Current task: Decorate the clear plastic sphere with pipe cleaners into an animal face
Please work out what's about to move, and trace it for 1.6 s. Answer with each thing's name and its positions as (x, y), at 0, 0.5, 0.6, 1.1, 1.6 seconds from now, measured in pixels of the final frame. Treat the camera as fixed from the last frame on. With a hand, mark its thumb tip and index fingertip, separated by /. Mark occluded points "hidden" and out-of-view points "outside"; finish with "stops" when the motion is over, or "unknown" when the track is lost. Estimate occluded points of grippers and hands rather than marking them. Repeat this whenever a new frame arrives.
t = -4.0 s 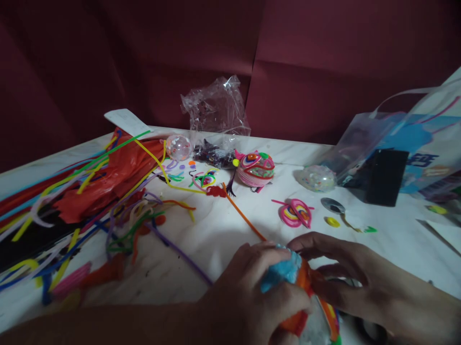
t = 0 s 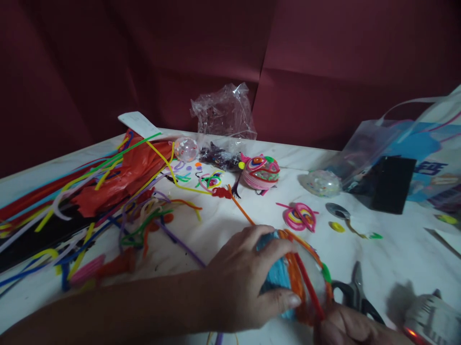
clear plastic sphere wrapped in blue and orange pipe cleaners: (294, 275) (292, 274) (291, 273) (282, 264) (272, 256)
red pipe cleaner: hidden hidden hidden (287, 287) (283, 275)
left hand: (296, 305)/(297, 251) (294, 303)/(297, 250) (298, 307)/(297, 250) (278, 271)/(274, 240) (269, 249)/(259, 227)

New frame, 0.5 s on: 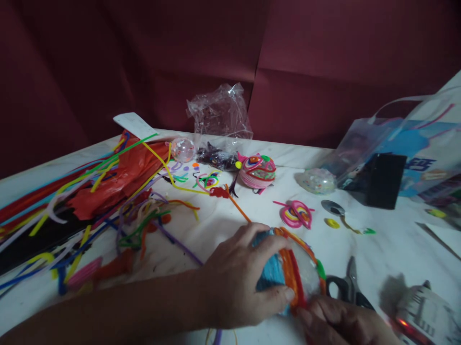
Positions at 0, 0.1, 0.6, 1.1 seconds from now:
clear plastic sphere wrapped in blue and orange pipe cleaners: (288, 270) (287, 269) (278, 261) (268, 253)
red pipe cleaner: hidden hidden (283, 283) (280, 271)
left hand: (290, 298)/(292, 246) (293, 302)/(292, 246) (275, 267)/(270, 238) (265, 247)/(255, 225)

